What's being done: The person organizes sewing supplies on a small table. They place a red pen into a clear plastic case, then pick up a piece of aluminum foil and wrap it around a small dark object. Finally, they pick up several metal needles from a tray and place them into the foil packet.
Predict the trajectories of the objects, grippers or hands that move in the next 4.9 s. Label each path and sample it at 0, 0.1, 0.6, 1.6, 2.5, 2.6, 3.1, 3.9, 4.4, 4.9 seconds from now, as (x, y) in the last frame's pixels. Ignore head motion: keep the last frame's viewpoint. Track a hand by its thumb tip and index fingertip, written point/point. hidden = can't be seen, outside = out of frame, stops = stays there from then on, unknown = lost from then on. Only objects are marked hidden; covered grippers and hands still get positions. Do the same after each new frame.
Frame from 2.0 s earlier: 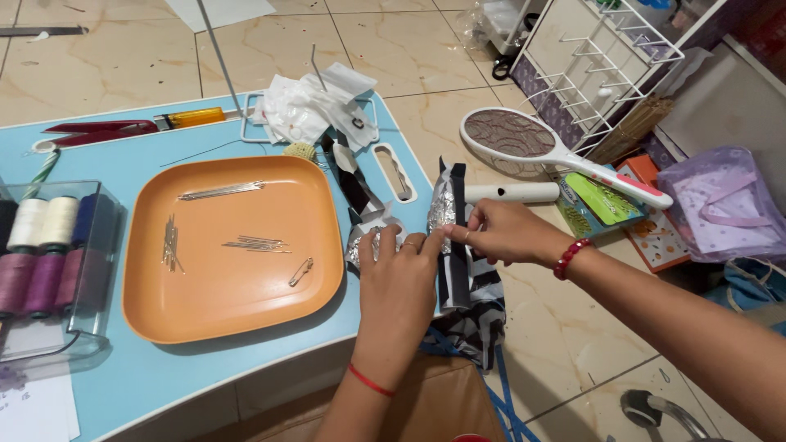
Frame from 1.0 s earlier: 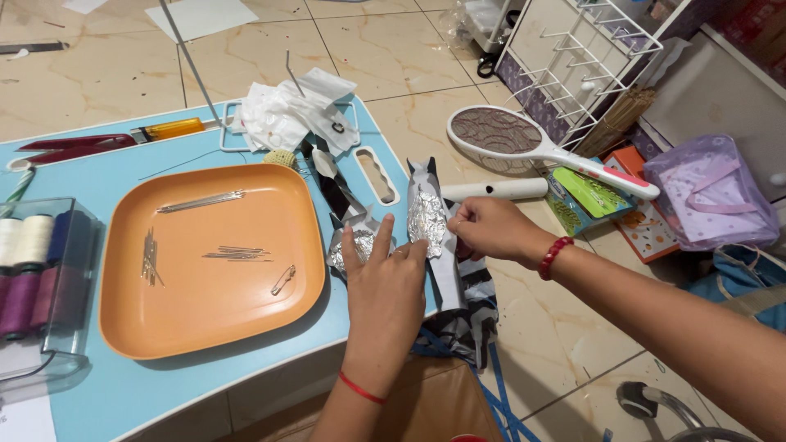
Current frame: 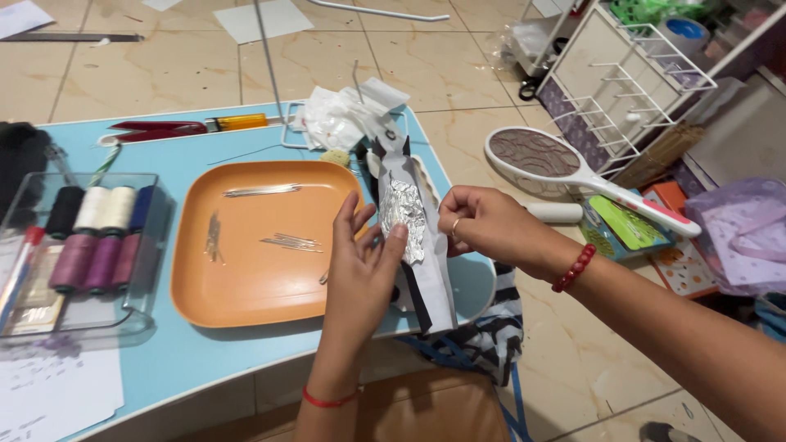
aluminum foil piece: (403, 219) (386, 229) (302, 257) (240, 265) (239, 256) (241, 256) (239, 245) (233, 258) (239, 248) (242, 248)
black and white paper wrapper: (418, 246) (403, 251) (329, 262) (252, 302) (253, 297) (252, 297) (246, 287) (243, 293) (250, 287) (248, 288)
left hand: (399, 227)/(354, 192) (375, 230)/(346, 206) (290, 259)/(300, 232) (202, 300)/(187, 266) (208, 250)/(199, 216) (207, 247)/(200, 216) (193, 244)/(201, 227) (181, 245)/(207, 262) (206, 266)/(194, 252) (190, 266)/(198, 258)
right hand: (440, 223)/(442, 228) (421, 228)/(423, 230) (343, 246)/(336, 242) (245, 273)/(265, 290) (253, 258)/(265, 272) (251, 257)/(263, 272) (252, 248)/(267, 260) (235, 260)/(250, 281) (256, 246)/(263, 271) (248, 246)/(255, 270)

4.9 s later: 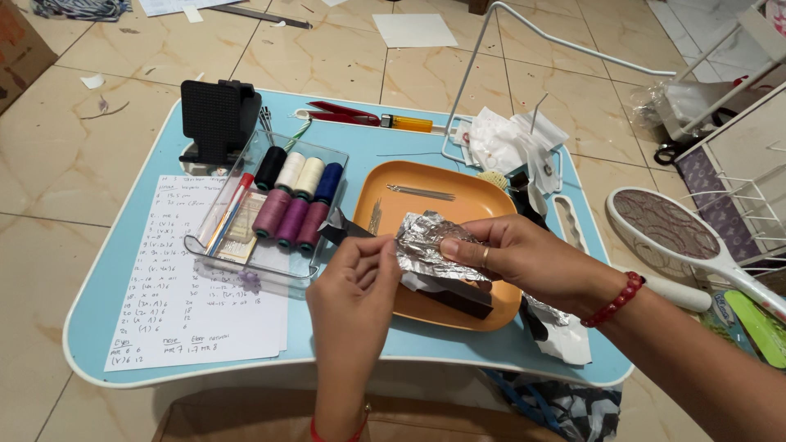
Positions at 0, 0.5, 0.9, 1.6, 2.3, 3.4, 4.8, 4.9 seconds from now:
aluminum foil piece: (436, 246) (438, 261) (434, 266) (434, 240) (418, 243) (433, 247) (412, 222) (412, 222)
black and white paper wrapper: (427, 282) (431, 295) (437, 300) (436, 282) (426, 284) stops
left hand: (392, 248)/(394, 243) (402, 248)/(402, 234) (374, 237)/(381, 244) (365, 228)/(386, 222) (417, 238)/(434, 252) (438, 243)/(435, 295) (411, 214)/(427, 229) (411, 213)/(428, 231)
right hand: (447, 246)/(433, 268) (446, 262)/(440, 280) (454, 270)/(443, 286) (452, 244)/(443, 267) (460, 259)/(457, 273) (473, 262)/(482, 264) (477, 277)/(478, 267) (461, 279)/(467, 258)

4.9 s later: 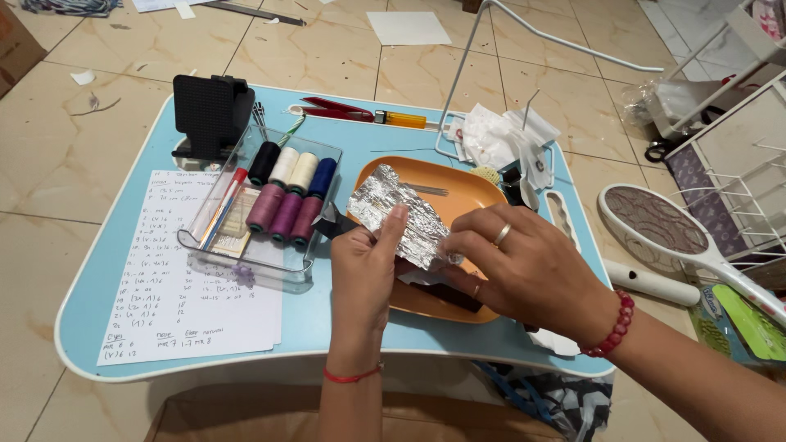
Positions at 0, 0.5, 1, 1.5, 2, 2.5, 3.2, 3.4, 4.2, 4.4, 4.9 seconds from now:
aluminum foil piece: (399, 217) (392, 229) (402, 237) (389, 229) (392, 240) (356, 252) (327, 264) (335, 262) (408, 254) (410, 254) (408, 263)
left hand: (399, 208)/(416, 227) (383, 214)/(397, 248) (394, 222)/(402, 269) (396, 225)/(416, 252) (382, 224)/(397, 258) (347, 238)/(352, 288) (318, 247)/(327, 291) (328, 249)/(341, 288) (379, 248)/(405, 298) (377, 251)/(413, 294) (380, 250)/(396, 311)
right hand: (447, 272)/(453, 251) (447, 282)/(472, 270) (457, 250)/(449, 262) (429, 265)/(432, 250) (460, 225)/(450, 243) (460, 236)/(445, 232) (379, 218)/(376, 207) (378, 209)/(372, 201) (434, 277)/(442, 266) (437, 278)/(444, 267) (427, 280)/(436, 269)

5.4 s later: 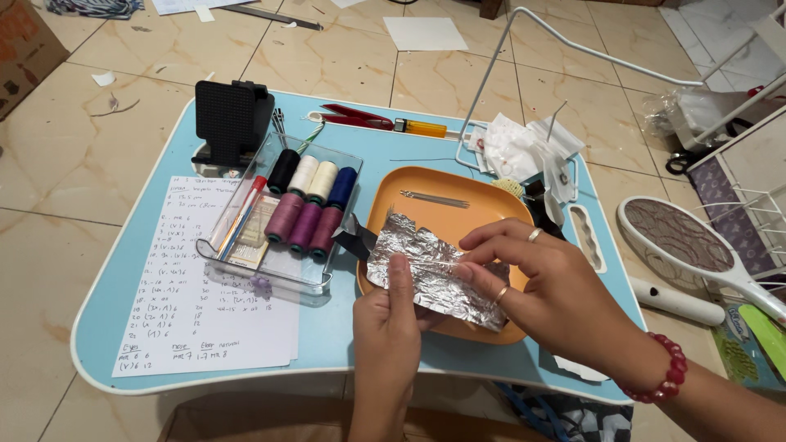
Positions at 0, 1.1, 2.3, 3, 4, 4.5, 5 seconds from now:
aluminum foil piece: (436, 271) (444, 274) (334, 266) (415, 278) (428, 287) (439, 286) (416, 284)
left hand: (396, 258)/(444, 292) (453, 297)/(449, 308) (327, 254)/(335, 301) (407, 270)/(424, 290) (395, 269)/(392, 327) (424, 277)/(442, 331) (391, 266)/(392, 334)
right hand: (467, 281)/(466, 271) (459, 307)/(444, 292) (415, 224)/(409, 211) (455, 300)/(449, 269) (471, 310)/(478, 291) (461, 305)/(465, 289) (480, 258)/(470, 271)

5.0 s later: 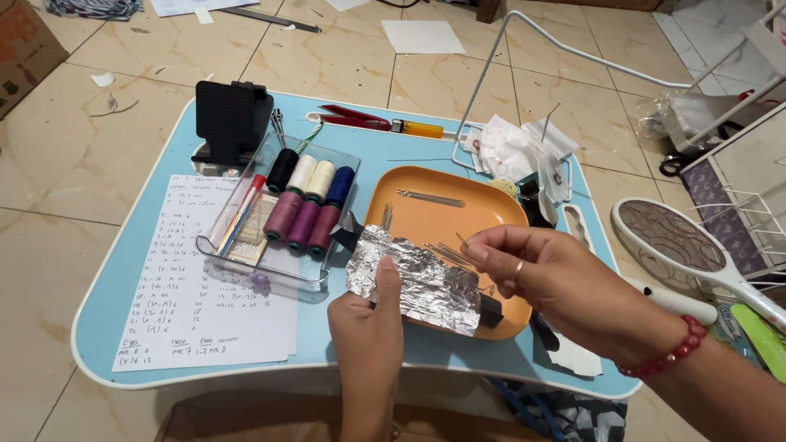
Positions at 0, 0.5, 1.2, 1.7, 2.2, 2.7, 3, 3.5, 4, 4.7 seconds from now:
aluminum foil piece: (413, 280) (365, 274) (361, 277) (415, 289) (436, 290) (423, 284) (392, 273) (393, 270) stops
bunch of long metal needles: (432, 198) (432, 198) (432, 198) (432, 198) (432, 198) (432, 198) (432, 198) (421, 175) (424, 179) (443, 187)
left hand: (389, 263)/(389, 329) (333, 260)/(342, 323) (334, 261)/(330, 327) (392, 263)/(397, 321) (440, 280)/(449, 296) (415, 276)/(430, 283) (385, 264)/(401, 289) (390, 261)/(389, 312) (391, 262)/(390, 310) (390, 260)/(399, 304)
right hand: (476, 254)/(466, 267) (475, 238)/(470, 244) (427, 215)/(415, 210) (453, 284)/(439, 269) (456, 296)/(454, 298) (458, 284)/(451, 287) (465, 232)/(464, 219) (442, 208)/(438, 191) (447, 198)/(454, 197) (458, 195)/(449, 198)

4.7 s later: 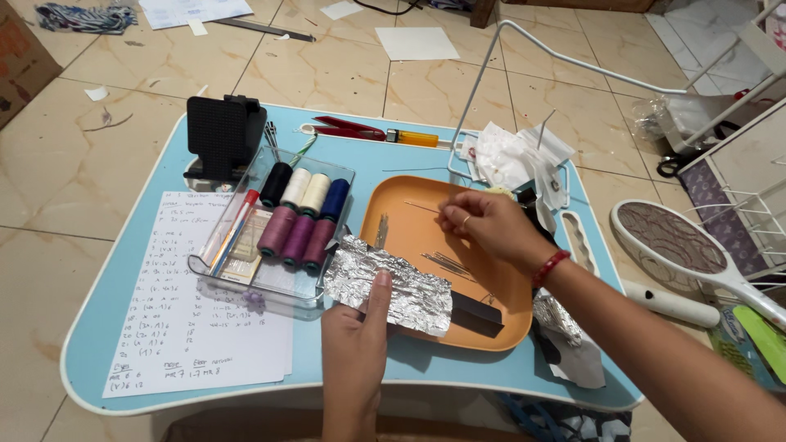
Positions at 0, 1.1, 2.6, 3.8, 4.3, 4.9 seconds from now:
aluminum foil piece: (388, 285) (405, 284) (409, 281) (423, 311) (425, 319) (422, 318)
bunch of long metal needles: (432, 210) (389, 291) (398, 288) hidden hidden hidden
left hand: (384, 278)/(394, 323) (401, 280)/(416, 326) (405, 284)/(441, 292) (422, 297)/(435, 304) (429, 306)/(443, 310) (425, 299)/(432, 308)
right hand: (452, 207)/(443, 211) (433, 294)/(420, 273) (423, 285)/(420, 261) (448, 382)/(398, 270) (450, 394)/(398, 285) (441, 390)/(394, 273)

